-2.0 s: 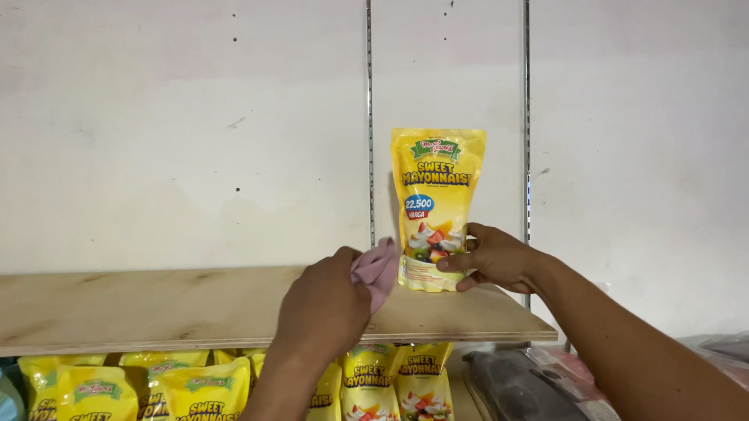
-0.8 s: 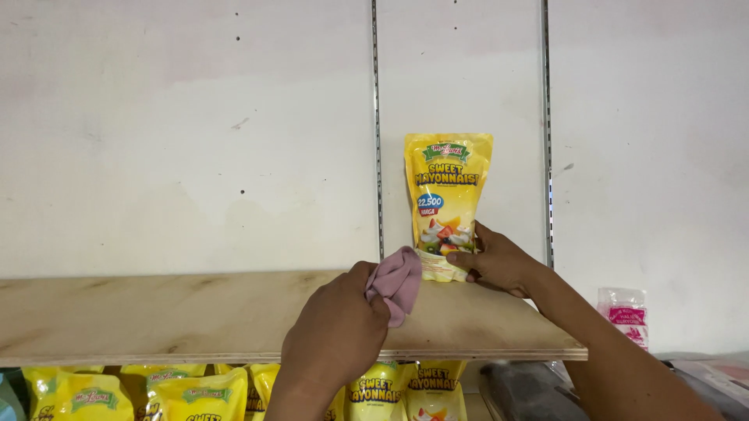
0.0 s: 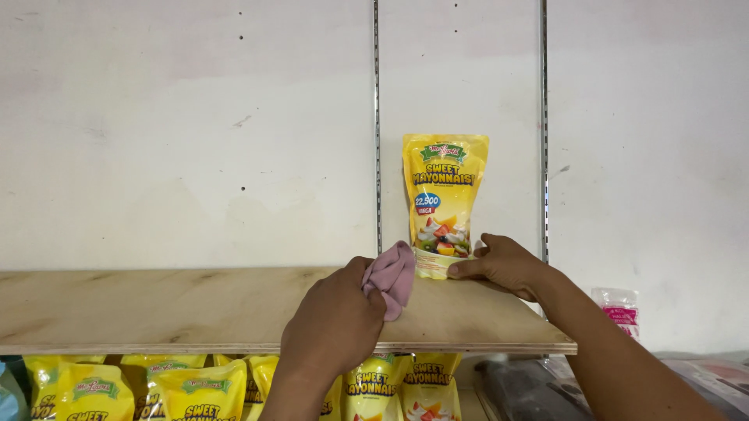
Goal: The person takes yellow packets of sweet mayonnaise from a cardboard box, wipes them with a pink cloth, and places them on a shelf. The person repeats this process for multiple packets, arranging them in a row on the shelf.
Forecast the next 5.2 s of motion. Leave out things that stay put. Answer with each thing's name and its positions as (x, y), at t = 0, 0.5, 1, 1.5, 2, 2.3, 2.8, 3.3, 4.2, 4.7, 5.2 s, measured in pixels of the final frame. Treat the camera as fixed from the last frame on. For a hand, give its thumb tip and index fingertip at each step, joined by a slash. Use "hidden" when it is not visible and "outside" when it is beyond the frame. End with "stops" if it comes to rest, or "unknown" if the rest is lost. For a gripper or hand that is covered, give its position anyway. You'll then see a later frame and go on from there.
pink cloth: (392, 276) (389, 267) (350, 321) outside outside outside outside outside outside hidden outside
left hand: (373, 294)/(372, 277) (372, 282)/(370, 258) (331, 353)/(335, 292) outside outside outside outside outside outside outside outside
right hand: (454, 270)/(474, 249) (490, 250)/(490, 249) (361, 408)/(394, 273) outside outside outside outside outside outside outside outside

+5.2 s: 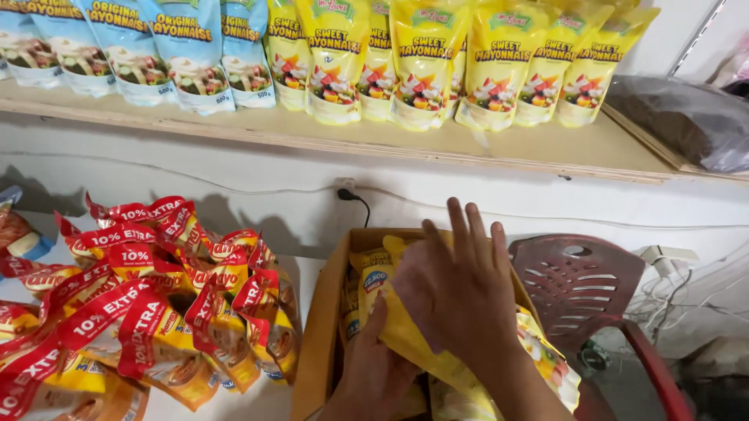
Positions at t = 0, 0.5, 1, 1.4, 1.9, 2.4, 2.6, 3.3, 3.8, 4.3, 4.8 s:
pink cloth: (419, 287) (427, 288) (425, 275) (410, 306) (396, 346) (399, 291) (400, 304) (404, 352) (397, 316) (424, 297) (475, 310)
yellow sweet mayonnaise packet: (468, 333) (474, 339) (477, 336) (483, 328) (479, 345) (478, 351) (478, 349) (464, 363) (463, 359) (463, 354) (470, 357)
left hand: (377, 300)/(414, 291) (373, 297)/(415, 289) (375, 294)/(418, 286) (382, 284)/(420, 289) (363, 268)/(420, 280) (396, 285)/(414, 283) (395, 283)/(409, 282) (370, 274)/(405, 271) (385, 282)/(405, 281) (386, 285)/(404, 275) (385, 280)/(397, 283)
right hand: (414, 274)/(431, 228) (424, 314)/(424, 262) (429, 302)/(413, 271) (412, 329)/(406, 288) (399, 348)/(399, 315) (401, 328)/(403, 289) (408, 348)/(393, 335) (391, 322)/(383, 296) (399, 311)/(396, 264) (417, 252)/(417, 255) (373, 380)/(374, 342)

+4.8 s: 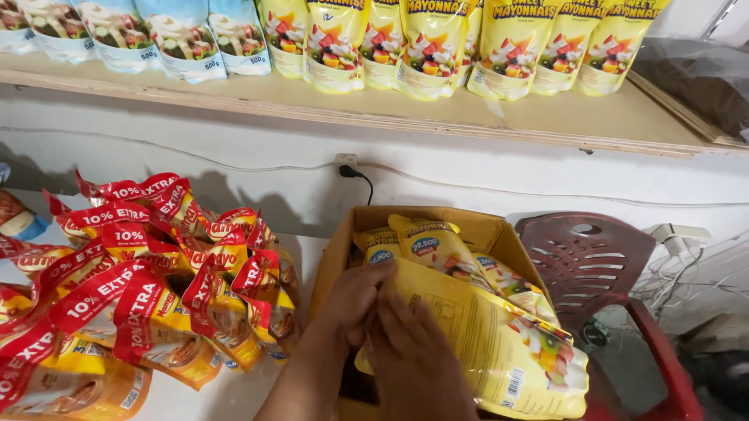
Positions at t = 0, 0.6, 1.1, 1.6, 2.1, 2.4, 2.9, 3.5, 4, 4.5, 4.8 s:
pink cloth: (484, 294) (552, 310) (524, 224) (478, 265) (516, 251) (388, 315) (411, 341) (500, 283) (441, 268) (474, 222) (460, 275)
yellow sweet mayonnaise packet: (476, 341) (445, 318) (449, 309) (446, 317) (441, 319) (445, 293) (438, 270) (423, 282) (420, 283) (422, 279) (432, 260)
left hand: (388, 261)/(400, 264) (371, 242)/(389, 242) (373, 265)/(364, 231) (379, 272)/(401, 257) (365, 264)/(385, 255) (356, 264)/(381, 258) (390, 274)/(405, 266) (395, 278)/(401, 268) (395, 276)/(400, 255) (403, 280)/(406, 262) (397, 283)/(405, 265)
right hand: (375, 366)/(376, 327) (529, 296)/(549, 324) (512, 227)/(524, 214) (467, 275)/(470, 253) (447, 282)/(455, 250) (433, 325)/(434, 280) (436, 351)/(445, 308) (513, 229)/(491, 200) (444, 256)/(459, 199) (467, 238)/(471, 213) (410, 303)/(404, 273)

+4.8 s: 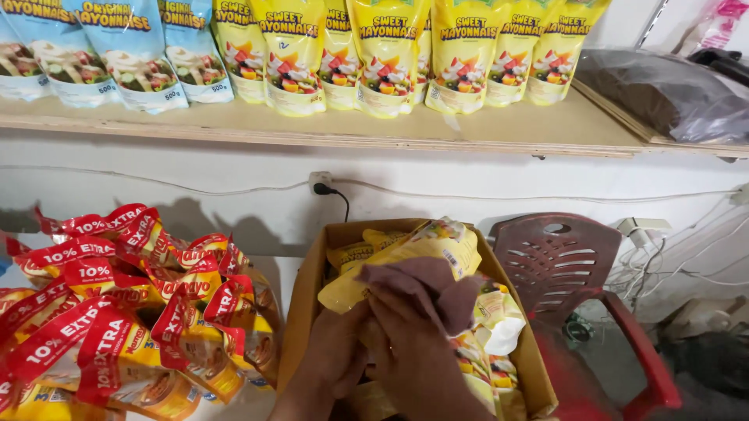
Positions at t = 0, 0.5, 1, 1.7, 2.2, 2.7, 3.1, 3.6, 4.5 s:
pink cloth: (428, 289) (483, 246) (496, 242) (471, 239) (476, 245) (397, 268) (426, 289) (459, 313) hidden
yellow sweet mayonnaise packet: (404, 275) (403, 295) (408, 295) (398, 296) (400, 298) (400, 304) (402, 306) (401, 310) (405, 301)
left hand: (371, 301)/(378, 282) (375, 300)/(379, 285) (376, 302)/(378, 288) (371, 299)/(380, 288) (386, 308)/(386, 286) (388, 318)/(384, 291) (389, 319)/(383, 293) (363, 297)/(374, 295) (367, 292)/(381, 296)
right hand: (381, 321)/(375, 290) (466, 255)/(475, 260) (507, 254)/(503, 238) (464, 265)/(468, 247) (470, 240)/(478, 210) (400, 285)/(391, 253) (413, 272)/(402, 269) (403, 272)/(387, 268) (450, 234)/(440, 214)

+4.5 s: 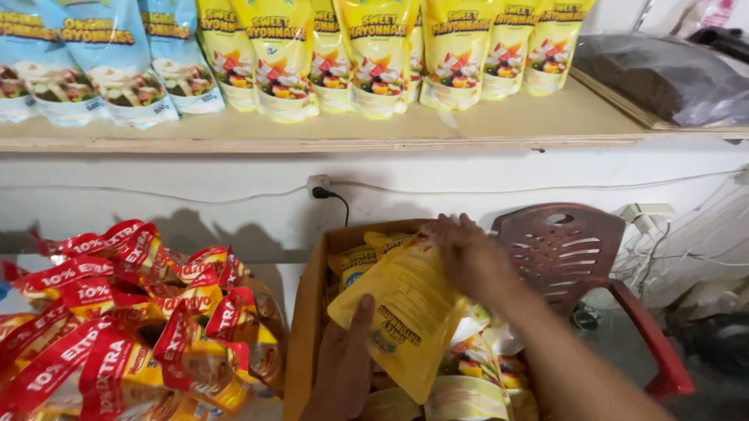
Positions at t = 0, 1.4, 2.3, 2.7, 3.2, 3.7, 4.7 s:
pink cloth: hidden (411, 350) (556, 213) (476, 301) (403, 325) (430, 347) (410, 358)
yellow sweet mayonnaise packet: (405, 308) (402, 294) (429, 241) (405, 282) (386, 284) (398, 294) (391, 279)
left hand: (365, 301)/(380, 303) (343, 305)/(363, 296) (356, 242)/(352, 227) (388, 285)/(418, 274) (342, 267)/(390, 260) (340, 277)/(405, 255) (336, 270)/(398, 254)
right hand: (447, 236)/(436, 216) (446, 306)/(428, 293) (512, 202)/(527, 201) (426, 360)/(419, 339) (412, 343)/(414, 313) (437, 364)/(437, 329) (439, 352)/(415, 341)

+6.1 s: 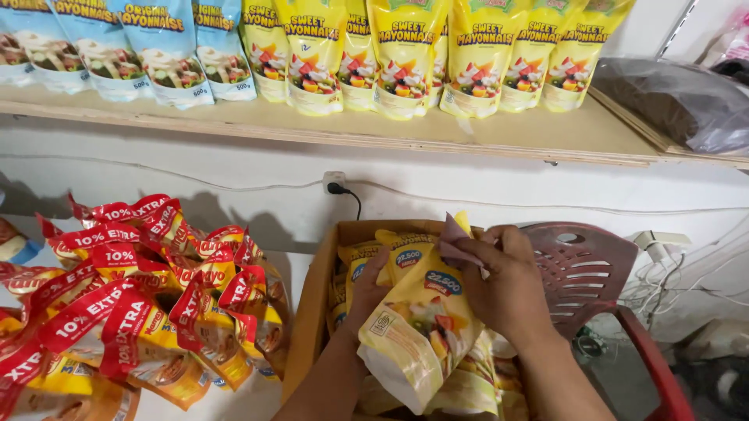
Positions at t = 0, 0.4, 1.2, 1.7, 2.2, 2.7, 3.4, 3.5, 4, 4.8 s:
pink cloth: (459, 244) (437, 253) (433, 243) (472, 249) (484, 257) (434, 336) (423, 253) (449, 235) (376, 296) (392, 245)
yellow sweet mayonnaise packet: (426, 318) (420, 324) (464, 289) (420, 288) (426, 288) (430, 282) (410, 303) (414, 299) (415, 282) (408, 296)
left hand: (384, 250)/(434, 262) (377, 249)/(428, 258) (410, 251)/(455, 239) (411, 253)/(436, 256) (426, 324)/(388, 352) (414, 324)/(414, 344) (399, 339)/(401, 371) (402, 339)/(397, 378) (411, 323)/(423, 346) (423, 337)/(420, 371)
right hand: (464, 278)/(451, 254) (452, 280)/(436, 267) (464, 247)/(446, 226) (466, 248)/(465, 244) (486, 256)/(483, 253) (446, 324)/(444, 312) (437, 254)/(433, 248) (448, 240)/(448, 237) (407, 264)/(401, 254) (408, 235)/(411, 231)

